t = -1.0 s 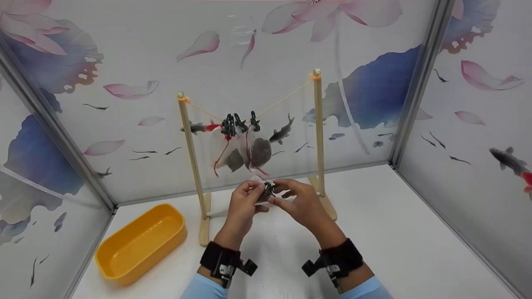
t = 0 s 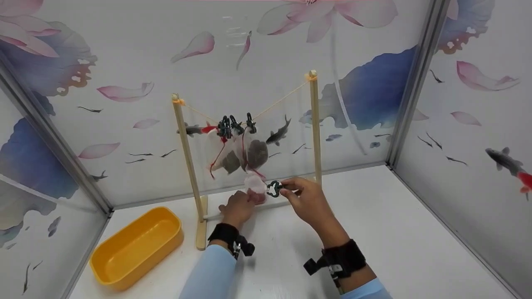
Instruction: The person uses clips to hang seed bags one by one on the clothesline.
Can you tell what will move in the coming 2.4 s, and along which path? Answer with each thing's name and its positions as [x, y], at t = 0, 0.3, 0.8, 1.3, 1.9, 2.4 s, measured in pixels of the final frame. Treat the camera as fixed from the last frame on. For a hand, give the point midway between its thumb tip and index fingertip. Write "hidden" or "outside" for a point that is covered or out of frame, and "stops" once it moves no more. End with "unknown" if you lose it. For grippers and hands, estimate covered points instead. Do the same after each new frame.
dark green clip: [275, 189] [276, 187] [274, 193] [272, 194] [244, 139] [213, 109]
mesh bag of reddish seeds: [255, 188] [248, 191] [242, 232] [226, 215] [198, 167] [201, 142]
left hand: [257, 198] [257, 197] [236, 224] [223, 204] [198, 153] [199, 119]
right hand: [284, 188] [286, 186] [282, 192] [282, 194] [255, 141] [224, 106]

